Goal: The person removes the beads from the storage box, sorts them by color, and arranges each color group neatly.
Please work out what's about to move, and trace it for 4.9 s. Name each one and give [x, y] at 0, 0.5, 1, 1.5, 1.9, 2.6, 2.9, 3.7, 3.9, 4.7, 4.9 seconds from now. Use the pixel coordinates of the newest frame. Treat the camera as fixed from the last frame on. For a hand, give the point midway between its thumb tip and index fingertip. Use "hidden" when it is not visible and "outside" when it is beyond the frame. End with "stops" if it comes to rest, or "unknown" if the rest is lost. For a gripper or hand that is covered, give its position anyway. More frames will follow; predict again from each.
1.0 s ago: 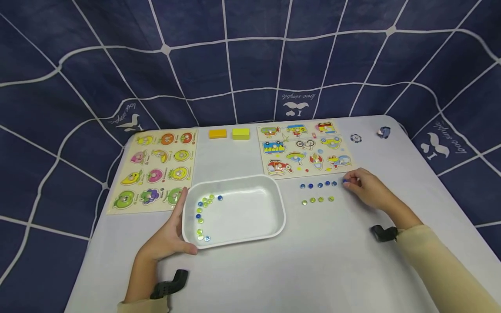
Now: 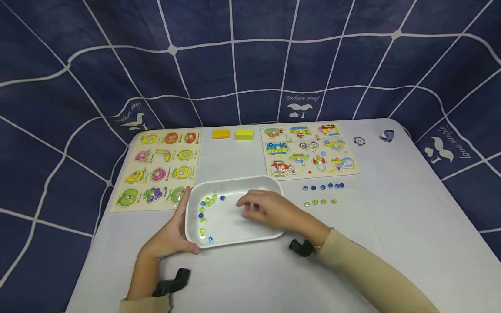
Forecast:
light blue glass bead: [211, 238] [211, 238] [209, 241] [228, 209] [313, 190] [351, 185] stops
green glass bead: [203, 237] [203, 237] [203, 237] [203, 237] [203, 237] [203, 237] [203, 237] [203, 237] [203, 237] [211, 233] [226, 214]
right hand: [237, 214] [205, 242] [204, 246] [225, 215] [310, 193] [352, 187] [344, 181] [213, 231] [208, 238] [208, 235] [224, 218]

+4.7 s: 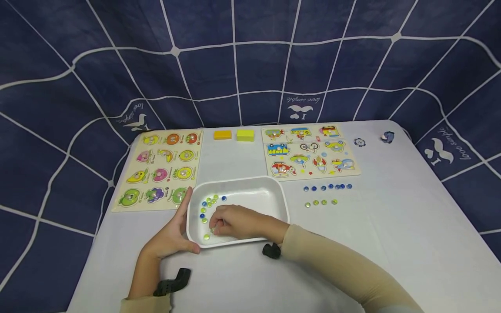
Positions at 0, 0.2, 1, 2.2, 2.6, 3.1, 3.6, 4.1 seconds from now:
green glass bead: [213, 230] [229, 211] [342, 194] [341, 201] stops
green glass bead: [206, 237] [206, 237] [206, 237] [206, 237] [206, 237] [206, 238] [205, 225] [275, 195]
right hand: [209, 235] [226, 217] [341, 197] [236, 212] [202, 234] [202, 243] [199, 233] [271, 198]

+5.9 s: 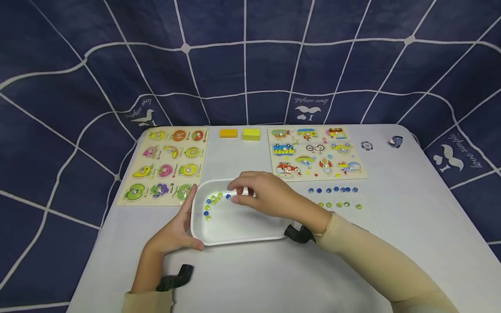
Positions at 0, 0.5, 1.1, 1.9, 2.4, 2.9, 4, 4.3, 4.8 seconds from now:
green glass bead: [208, 218] [208, 218] [209, 216] [271, 181] [364, 196] [370, 204] stops
blue glass bead: [206, 213] [206, 213] [206, 213] [206, 213] [206, 213] [206, 213] [206, 213] [206, 213] [226, 236]
right hand: [226, 198] [208, 215] [205, 221] [271, 187] [367, 199] [372, 208] [223, 217] [224, 235] [223, 243]

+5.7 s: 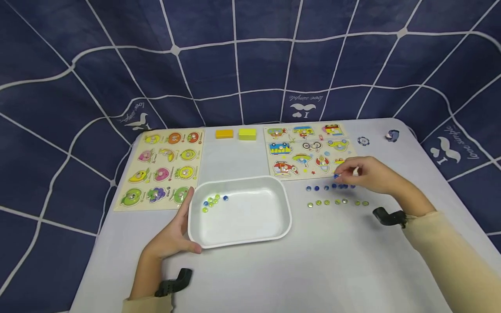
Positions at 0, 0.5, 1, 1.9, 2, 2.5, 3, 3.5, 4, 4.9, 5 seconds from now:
blue glass bead: [337, 176] [362, 185] stops
green glass bead: [211, 204] [211, 204] [211, 204] [211, 204] [211, 204] [212, 204] [212, 203] [269, 173] [376, 187] hidden hidden
right hand: [336, 180] [362, 187] [349, 177] [209, 209] [208, 210] [206, 206] [207, 208] [267, 178] [376, 191] [355, 189] [335, 185]

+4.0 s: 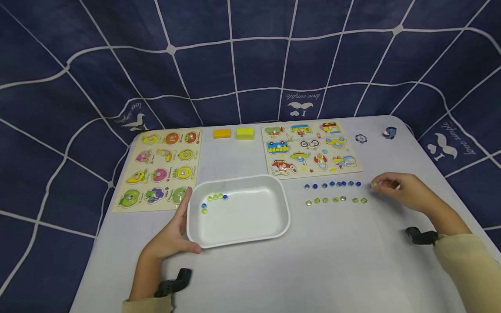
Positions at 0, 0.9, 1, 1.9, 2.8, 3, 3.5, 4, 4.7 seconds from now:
green glass bead: [373, 184] hidden hidden [371, 199] stops
blue glass bead: [225, 197] [225, 197] [225, 197] [225, 197] [222, 196] [228, 186] [336, 163] [368, 181] [365, 183]
right hand: [373, 188] [352, 187] [333, 182] [218, 200] [221, 202] [227, 191] [335, 169] [370, 184] [327, 165]

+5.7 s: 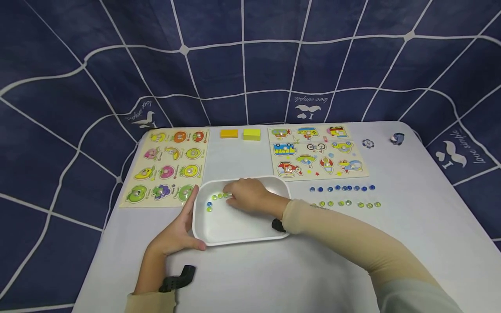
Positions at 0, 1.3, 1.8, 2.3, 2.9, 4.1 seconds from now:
green glass bead: [225, 196] [340, 179] [391, 197] [386, 203] hidden [386, 203]
right hand: [223, 201] [340, 185] [391, 201] [386, 205] [296, 177] [218, 202]

